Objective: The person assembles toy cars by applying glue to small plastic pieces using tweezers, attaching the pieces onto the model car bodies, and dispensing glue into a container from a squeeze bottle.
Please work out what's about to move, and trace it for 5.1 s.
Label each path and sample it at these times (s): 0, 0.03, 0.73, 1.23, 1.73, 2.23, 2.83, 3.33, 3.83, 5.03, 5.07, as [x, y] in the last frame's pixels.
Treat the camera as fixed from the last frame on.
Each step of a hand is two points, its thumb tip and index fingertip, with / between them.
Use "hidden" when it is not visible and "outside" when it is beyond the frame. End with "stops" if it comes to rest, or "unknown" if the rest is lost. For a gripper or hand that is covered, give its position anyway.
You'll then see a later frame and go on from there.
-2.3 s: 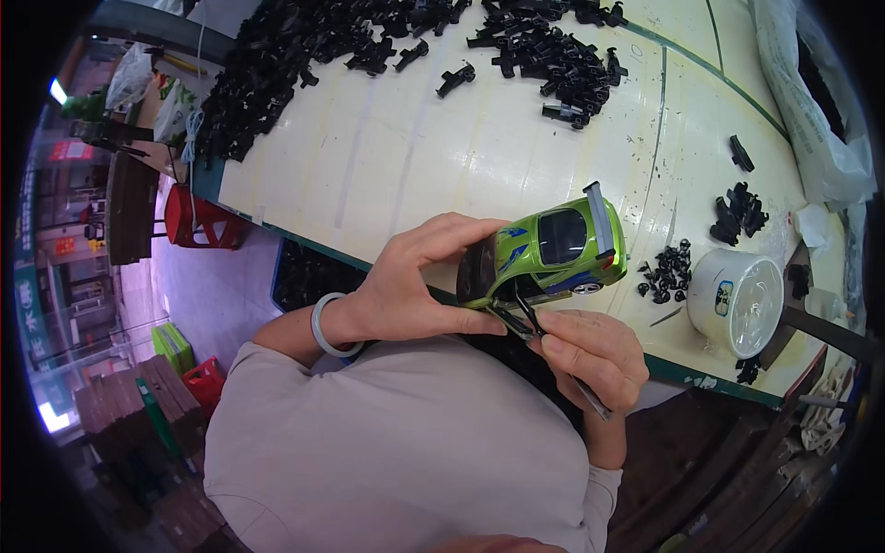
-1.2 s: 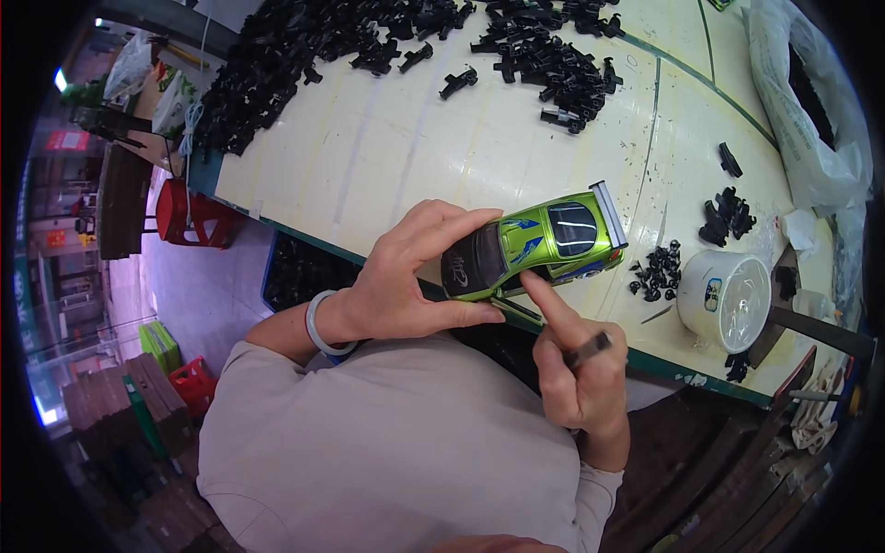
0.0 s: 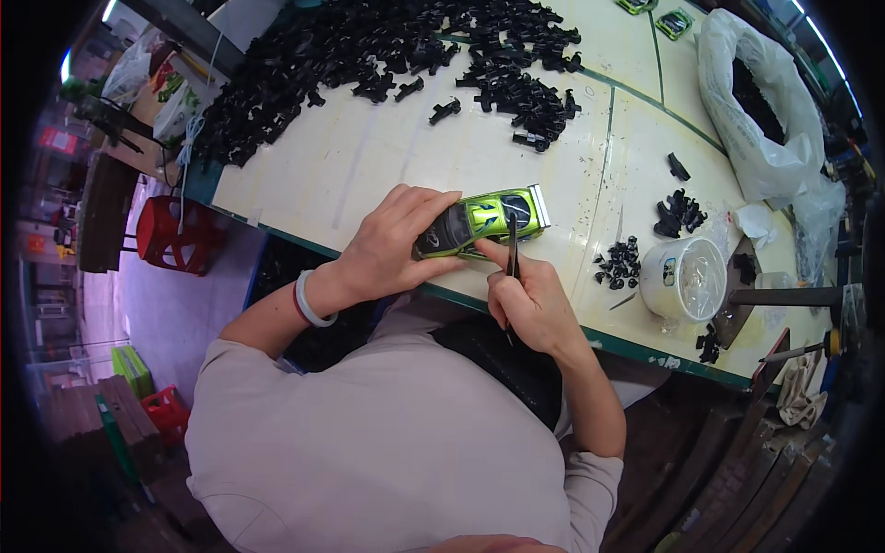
green toy car: [480, 223] [482, 224] outside outside stops
metal tweezers: [512, 263] [514, 263] [687, 410] [673, 483] [678, 486] [680, 457] [777, 301] [241, 49] hidden hidden hidden
left hand: [456, 267]/[456, 192] [458, 269]/[457, 190] outside outside [621, 15]/outside outside [682, 287]/[761, 243] [226, 101]/[228, 74] [241, 189]/[208, 142] [261, 212]/[222, 156] [260, 213]/[224, 156]
right hand: [498, 280]/[479, 248] [502, 281]/[482, 247] [685, 404]/[682, 365] [686, 475]/[680, 450] [686, 495]/[686, 465] [690, 468]/[689, 443] [766, 288]/[770, 254] [276, 40]/[264, 4] unknown

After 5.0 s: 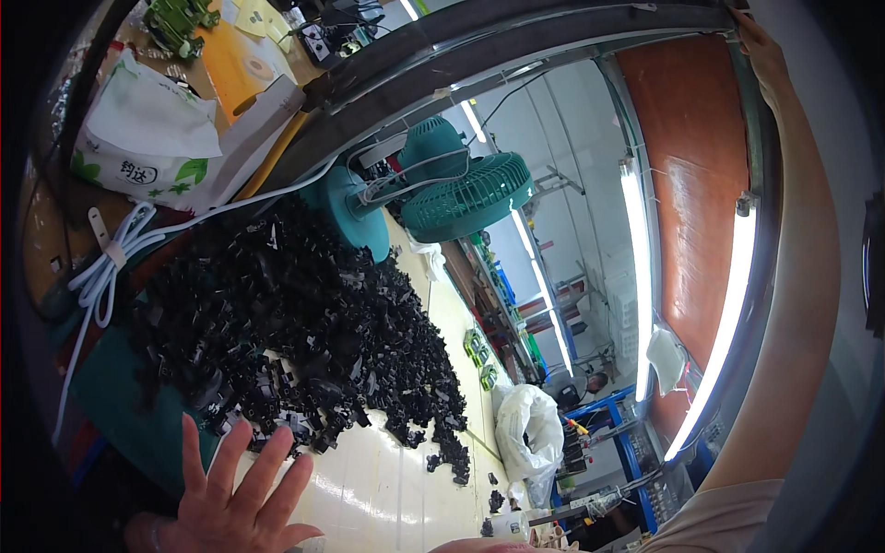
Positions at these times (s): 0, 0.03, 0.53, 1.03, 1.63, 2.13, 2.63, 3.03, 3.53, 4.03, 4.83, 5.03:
clear glue squeeze bottle: [551, 504] [551, 504] [551, 504] [551, 504] [551, 504] [551, 504] [551, 504] [551, 504] [551, 504] [546, 501] [562, 533] outside
left hand: [307, 534]/[302, 463] [307, 536]/[305, 464] [304, 543]/[307, 481] [302, 538]/[309, 484] [298, 528]/[309, 479] [321, 540]/[264, 437] [275, 451]/[279, 387] [473, 516]/[489, 504] [502, 485]/[501, 476] [485, 497]/[492, 491] [479, 492]/[480, 491] [481, 495]/[482, 490]
right hand: [735, 25]/[728, 17] [733, 23]/[725, 12] [744, 22]/[730, 1] [735, 3]/outside [744, 6]/[739, 0] unknown

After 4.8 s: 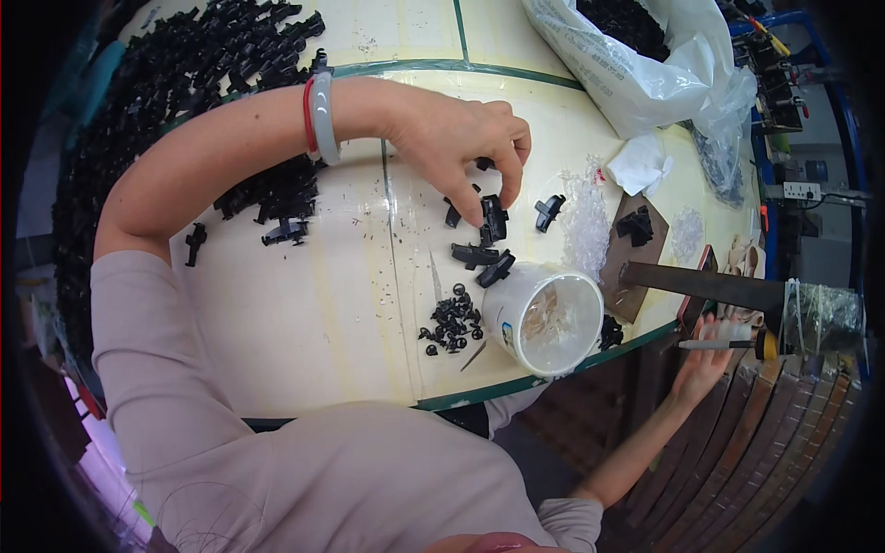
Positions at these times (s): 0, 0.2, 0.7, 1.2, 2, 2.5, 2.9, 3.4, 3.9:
clear glue squeeze bottle: [725, 333] [696, 404] [625, 444] [652, 432] [625, 401] [639, 402] [653, 404] [649, 421] [644, 417]
black plastic piece: [549, 212] [549, 212] [523, 218] [511, 218] stops
left hand: [471, 215]/[498, 201] [461, 228]/[487, 204] [525, 215]/[529, 203] [447, 377]/[499, 299] unknown
right hand: [711, 336]/[729, 320] [682, 404]/[696, 391] [645, 441]/[633, 398] [656, 403]/[670, 355] [646, 378]/[662, 339] [632, 368]/[654, 335] [616, 362]/[651, 334] [633, 424]/[641, 364] [604, 408]/[638, 365]

